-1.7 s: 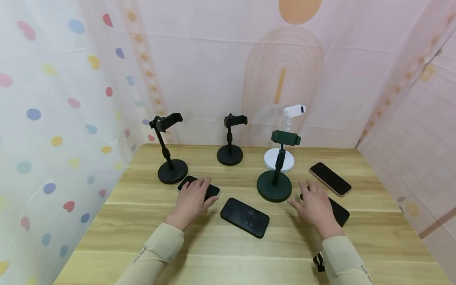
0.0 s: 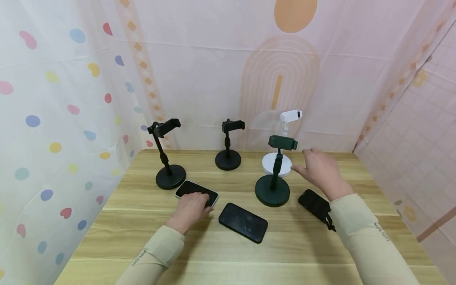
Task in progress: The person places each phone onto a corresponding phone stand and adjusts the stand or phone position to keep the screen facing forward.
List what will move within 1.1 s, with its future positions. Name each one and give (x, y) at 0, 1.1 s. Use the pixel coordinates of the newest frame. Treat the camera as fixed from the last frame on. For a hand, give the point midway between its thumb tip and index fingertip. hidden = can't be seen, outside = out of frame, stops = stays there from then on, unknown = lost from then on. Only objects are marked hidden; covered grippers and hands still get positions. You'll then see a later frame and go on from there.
right hand: (287, 161) (270, 145)

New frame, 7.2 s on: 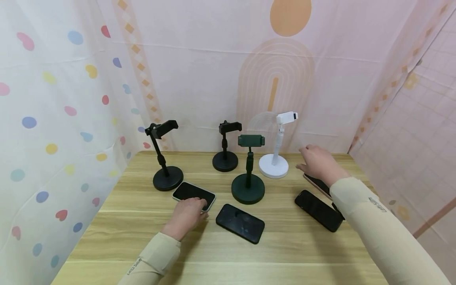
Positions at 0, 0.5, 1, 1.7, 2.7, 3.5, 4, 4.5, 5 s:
right hand: (288, 159) (296, 175) (305, 194) (308, 208) (311, 217) (311, 216) (312, 217) (311, 218) (305, 215)

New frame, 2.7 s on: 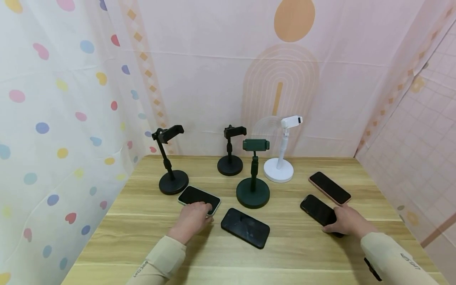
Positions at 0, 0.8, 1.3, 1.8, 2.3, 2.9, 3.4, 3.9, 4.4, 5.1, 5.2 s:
black smartphone: (323, 215) (323, 215) (323, 215) (322, 215) (318, 212) (306, 208) (296, 202) (293, 199) (292, 193) (291, 186) (290, 185)
left hand: (201, 216) (202, 216) (201, 216) (202, 216) (203, 216) (204, 215) (205, 217) (206, 215) (210, 207) (222, 185) (224, 180)
right hand: (317, 221) (317, 221) (318, 222) (317, 222) (311, 219) (299, 218) (287, 212) (283, 208) (280, 204) (277, 197) (277, 195)

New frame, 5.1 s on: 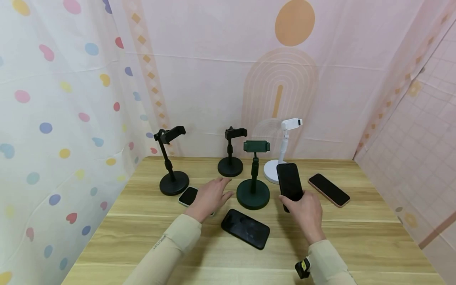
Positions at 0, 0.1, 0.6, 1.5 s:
black smartphone: (291, 187) (290, 186) (290, 182) (288, 169)
left hand: (222, 185) (224, 181) (230, 155) (238, 146)
right hand: (278, 198) (277, 196) (276, 191) (275, 177)

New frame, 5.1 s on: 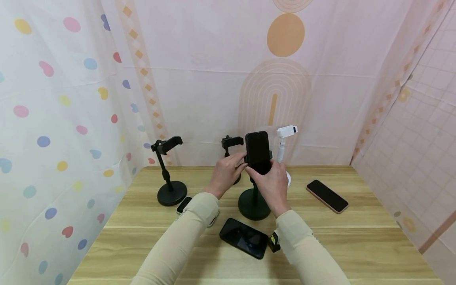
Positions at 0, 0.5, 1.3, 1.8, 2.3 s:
right hand: (246, 164) (248, 164) (248, 164) (249, 164) (256, 155)

